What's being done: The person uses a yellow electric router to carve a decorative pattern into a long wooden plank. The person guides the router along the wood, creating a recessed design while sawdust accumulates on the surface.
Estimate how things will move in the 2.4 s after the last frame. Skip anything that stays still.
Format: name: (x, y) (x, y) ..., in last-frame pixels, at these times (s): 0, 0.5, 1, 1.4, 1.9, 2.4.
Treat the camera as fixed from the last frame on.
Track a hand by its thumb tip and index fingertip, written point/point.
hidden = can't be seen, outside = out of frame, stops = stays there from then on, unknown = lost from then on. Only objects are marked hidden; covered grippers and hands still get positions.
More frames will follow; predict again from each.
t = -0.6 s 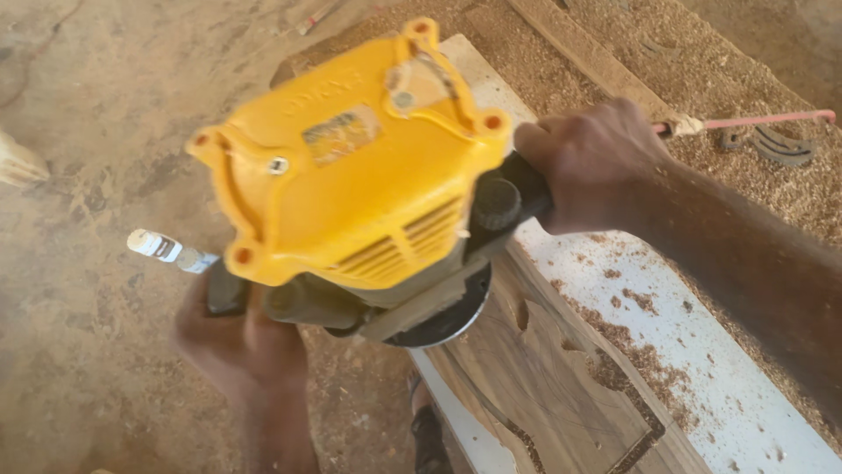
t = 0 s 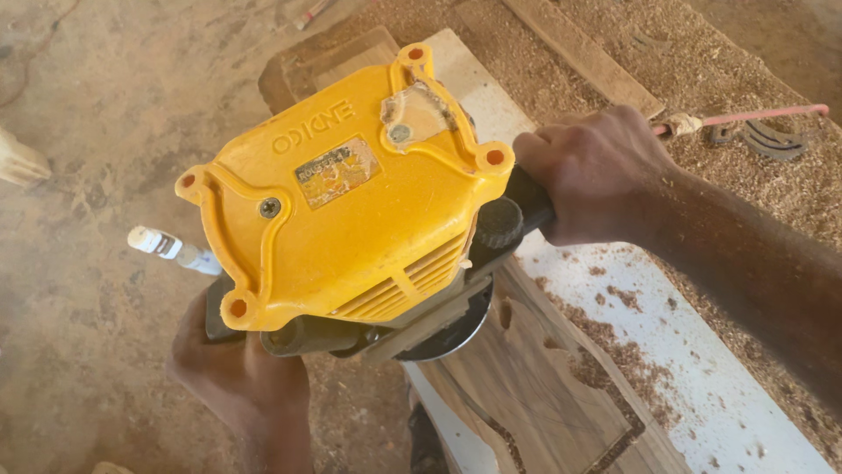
yellow electric router: (362, 217) (383, 221) (406, 226) (383, 221) (334, 215) (322, 211)
left hand: (274, 276)/(263, 284) (291, 283)/(274, 278) (293, 287)/(283, 299) (283, 283)/(276, 287) (269, 264)/(252, 243) (261, 259)/(249, 245)
right hand: (538, 193)/(541, 176) (572, 202)/(575, 201) (573, 208)/(538, 131) (559, 198)/(535, 170) (540, 193)/(539, 170) (531, 196)/(528, 168)

